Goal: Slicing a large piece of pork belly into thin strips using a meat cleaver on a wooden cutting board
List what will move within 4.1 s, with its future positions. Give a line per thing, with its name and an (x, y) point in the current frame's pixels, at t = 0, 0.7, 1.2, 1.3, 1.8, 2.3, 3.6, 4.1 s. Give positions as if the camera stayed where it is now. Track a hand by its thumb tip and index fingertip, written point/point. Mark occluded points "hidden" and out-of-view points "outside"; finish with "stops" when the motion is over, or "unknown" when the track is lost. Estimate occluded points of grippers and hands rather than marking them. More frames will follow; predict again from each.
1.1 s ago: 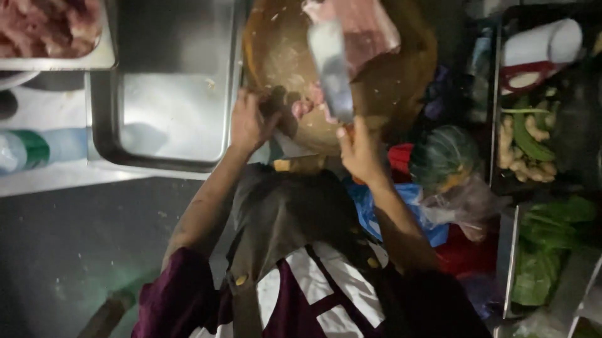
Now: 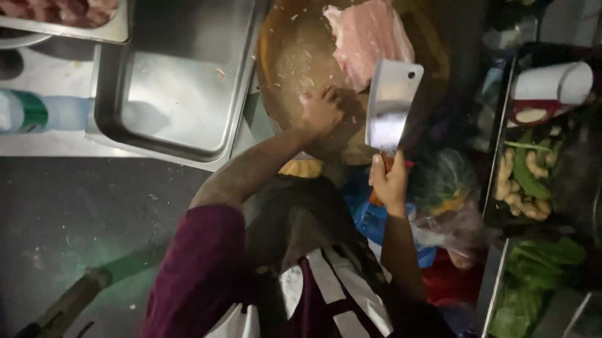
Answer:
steel meat cleaver: (391, 109) (336, 111) (330, 70) (310, 85) (300, 93) (360, 69) (309, 88) (349, 92)
small piece of raw pork: (312, 98) (309, 97) (303, 111) (296, 114) (291, 120) (305, 108) (305, 113) (309, 101)
left hand: (337, 116)/(336, 112) (308, 96)/(308, 91) (296, 121)/(289, 112) (296, 121)/(293, 111) (294, 122)/(289, 119) (306, 115)/(305, 100) (289, 122)/(279, 107) (299, 98)/(302, 84)
right hand: (377, 158)/(379, 150) (339, 151)/(345, 147) (329, 126)/(335, 122) (317, 128)/(325, 128) (310, 138)/(319, 134) (356, 126)/(364, 127) (322, 131)/(332, 124) (352, 142)/(356, 146)

